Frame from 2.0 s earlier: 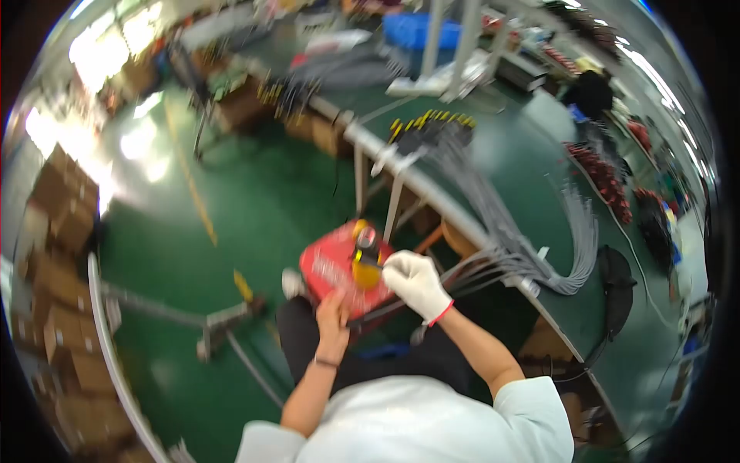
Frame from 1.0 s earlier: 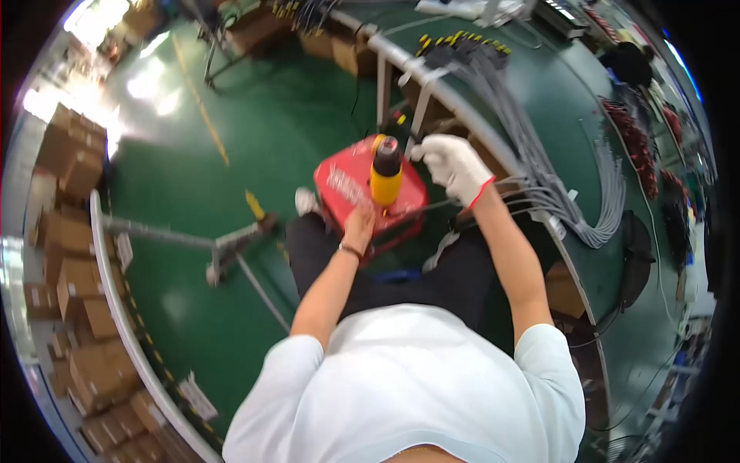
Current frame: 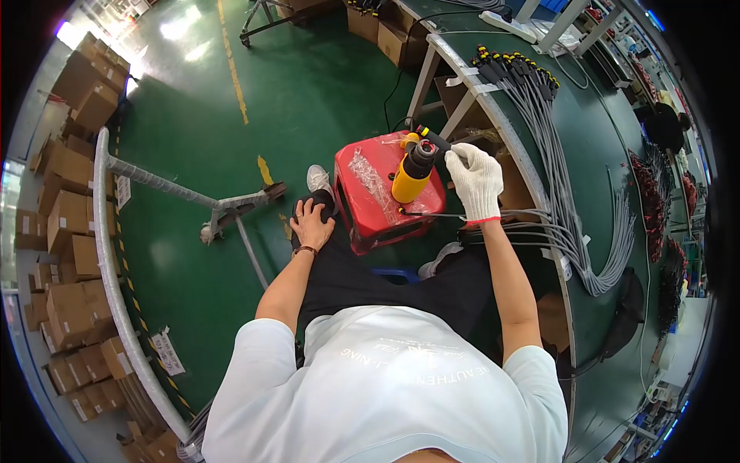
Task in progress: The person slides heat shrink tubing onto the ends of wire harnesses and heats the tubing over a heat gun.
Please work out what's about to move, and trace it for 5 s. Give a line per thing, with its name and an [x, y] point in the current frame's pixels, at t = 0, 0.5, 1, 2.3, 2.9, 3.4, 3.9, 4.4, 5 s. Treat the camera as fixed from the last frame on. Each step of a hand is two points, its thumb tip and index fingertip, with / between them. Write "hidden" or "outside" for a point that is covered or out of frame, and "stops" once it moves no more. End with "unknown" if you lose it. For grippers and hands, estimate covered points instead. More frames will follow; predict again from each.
left hand: [330, 223]/[322, 208] [331, 222]/[322, 203] [332, 221]/[322, 203] [358, 152]/[359, 147] [407, 125]/[402, 120] [391, 111]/[403, 119] [406, 116]/[407, 114] [399, 104]/[409, 114] [401, 106]/[408, 112]
right hand: [451, 155]/[452, 151] [452, 155]/[457, 146] [449, 163]/[449, 161] [449, 159]/[447, 170] [462, 161]/[460, 155] [456, 160]/[455, 166] stops

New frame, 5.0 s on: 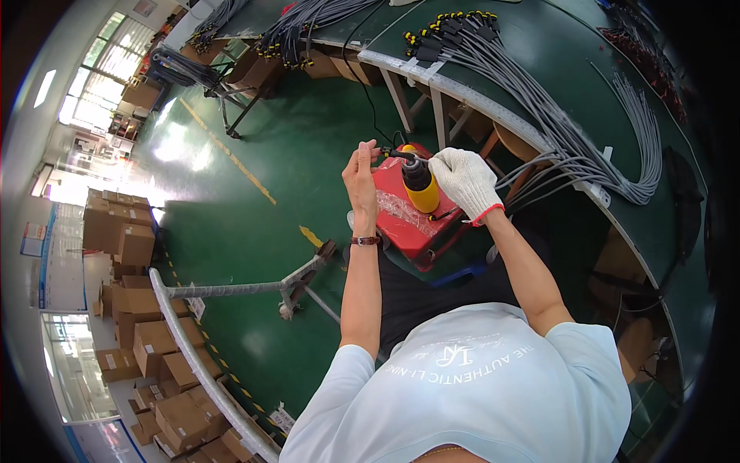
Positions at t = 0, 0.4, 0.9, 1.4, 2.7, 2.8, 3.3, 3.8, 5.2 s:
left hand: [361, 144]/[375, 141] [362, 143]/[375, 141] [362, 145]/[375, 141] [370, 152]/[372, 142] [379, 157]/[380, 161] [381, 155]/[380, 160] [377, 159]/[376, 147] [380, 159]/[376, 148] [372, 157]/[378, 149]

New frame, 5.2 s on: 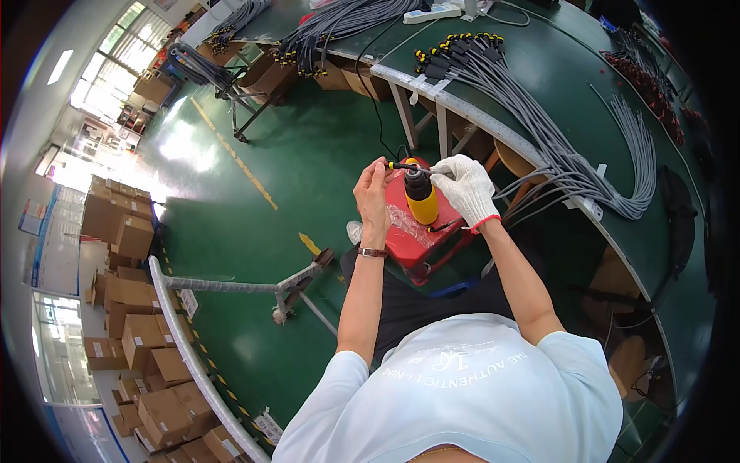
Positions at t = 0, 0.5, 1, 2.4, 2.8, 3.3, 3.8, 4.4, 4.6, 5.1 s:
grey cable with yellow-black connector and black sleeve: [422, 170] [422, 169] [427, 172] [436, 174] [441, 167] hidden hidden hidden hidden hidden
grey cable with yellow-black connector and black sleeve: [451, 223] [451, 223] [451, 223] [466, 240] [459, 228] [441, 219] [381, 253] [375, 252] stops
left hand: [378, 164]/[384, 157] [376, 159]/[381, 152] [386, 160]/[384, 151] [458, 225]/[458, 218] [446, 241]/[441, 239] [412, 246]/[410, 232] [391, 256]/[389, 245] [368, 254]/[367, 241] stops
right hand: [436, 178]/[438, 172] [436, 170]/[435, 167] [441, 178]/[443, 174] [453, 180]/[454, 176] [455, 183]/[448, 184] [462, 251]/[459, 235] [403, 256]/[383, 236] [389, 256]/[379, 247] stops

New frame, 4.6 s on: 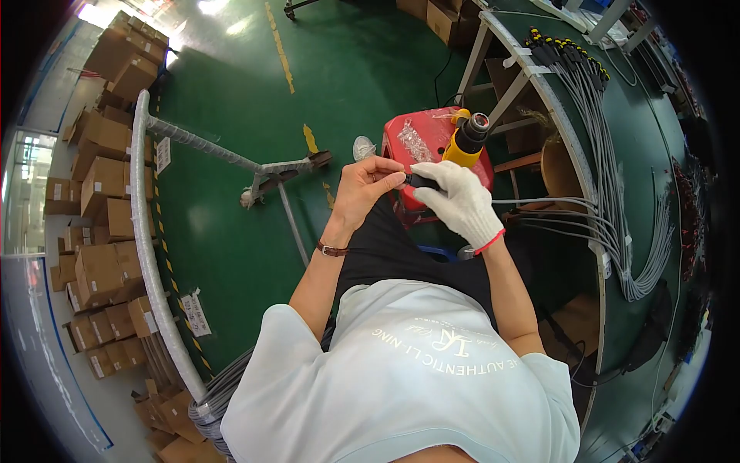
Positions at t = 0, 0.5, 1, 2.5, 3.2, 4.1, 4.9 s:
grey cable with yellow-black connector and black sleeve: [425, 183] [423, 182] [425, 187] [439, 182] [485, 130] [490, 120] [498, 117]
left hand: [400, 177]/[402, 166] [403, 178]/[406, 165] [412, 185]/[418, 173] [431, 190]/[437, 166] [385, 219]/[386, 198] unknown
right hand: [423, 192]/[421, 174] [420, 192]/[421, 173] [424, 199]/[423, 181] [450, 194]/[454, 189] [502, 140]/[491, 145] [505, 127]/[499, 127] [504, 130]/[505, 120]

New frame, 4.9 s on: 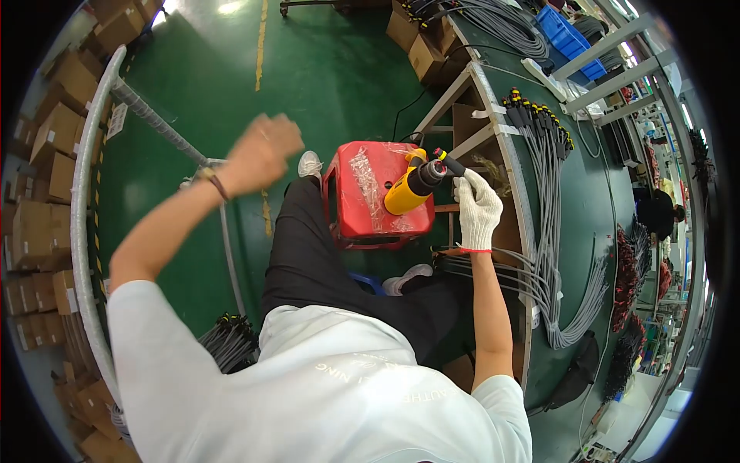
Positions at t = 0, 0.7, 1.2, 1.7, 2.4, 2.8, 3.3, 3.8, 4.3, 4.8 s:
grey cable with yellow-black connector and black sleeve: [460, 170] [463, 170] [463, 173] [457, 181] [451, 176] [445, 180] [449, 183] [453, 177] [456, 173] [442, 180]
left hand: [276, 162]/[290, 147] [100, 126]/[100, 137] [98, 124]/[106, 133] [97, 128]/[105, 133] [99, 127]/[105, 136] [101, 123]/[108, 133] [105, 117]/[113, 126] [110, 112]/[105, 108] [319, 68]/[323, 72] [429, 146]/[426, 144]
right hand: [460, 181]/[463, 172] [467, 181]/[472, 171] [465, 183]/[470, 172] [462, 188]/[459, 186] [460, 182]/[456, 189] [454, 185]/[451, 192] [454, 190]/[446, 192] [461, 182]/[454, 191] [459, 183]/[460, 184] [446, 196]/[455, 188]

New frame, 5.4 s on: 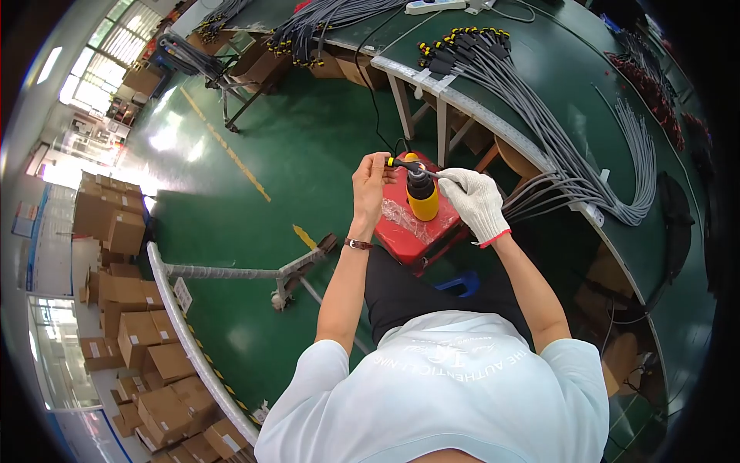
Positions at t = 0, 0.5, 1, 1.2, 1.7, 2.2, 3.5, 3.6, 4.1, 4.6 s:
left hand: [380, 155]/[390, 155] [390, 164]/[388, 153] [393, 177]/[395, 166] [397, 173]/[399, 162] [386, 163]/[389, 155] [390, 162]/[390, 157] [385, 157]/[386, 154] [387, 157]/[388, 154] [384, 156]/[386, 150] [389, 161]/[389, 156]
right hand: [443, 184]/[442, 178] [444, 183]/[444, 175] [444, 185]/[444, 177] [447, 182]/[446, 175] [448, 181]/[448, 172] [448, 179]/[449, 172] [454, 173]/[461, 184] [455, 173]/[461, 183] [449, 173]/[449, 179] [448, 174]/[447, 172]

